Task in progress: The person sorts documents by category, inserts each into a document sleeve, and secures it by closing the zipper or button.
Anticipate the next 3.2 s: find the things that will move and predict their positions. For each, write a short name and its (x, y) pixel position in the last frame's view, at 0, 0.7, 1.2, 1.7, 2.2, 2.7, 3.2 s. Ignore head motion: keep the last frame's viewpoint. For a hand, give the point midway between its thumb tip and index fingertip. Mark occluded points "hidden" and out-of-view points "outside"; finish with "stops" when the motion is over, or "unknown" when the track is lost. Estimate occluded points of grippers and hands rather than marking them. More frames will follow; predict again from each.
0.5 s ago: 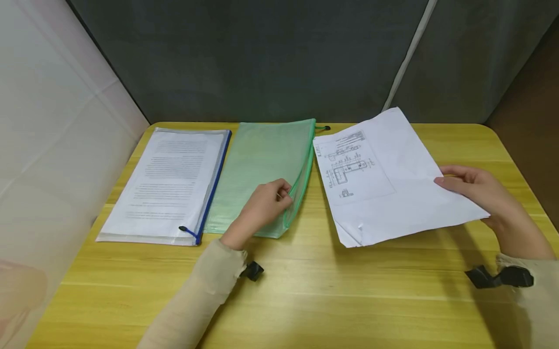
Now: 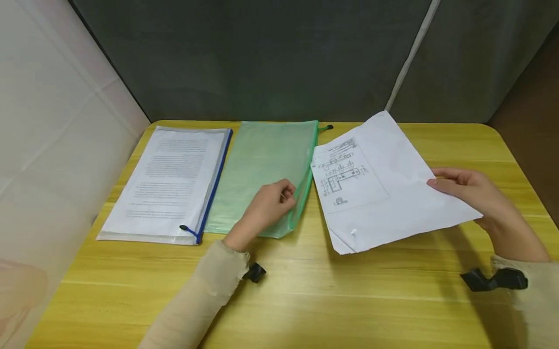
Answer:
white paper with technical drawing: (384, 186) (370, 172) (374, 168) (378, 169) (390, 178) (391, 201) hidden
left hand: (281, 196) (290, 205) (290, 205) (293, 215) (292, 210) stops
right hand: (414, 178) (397, 175) (404, 175) (406, 177) (420, 180) (416, 197) unknown

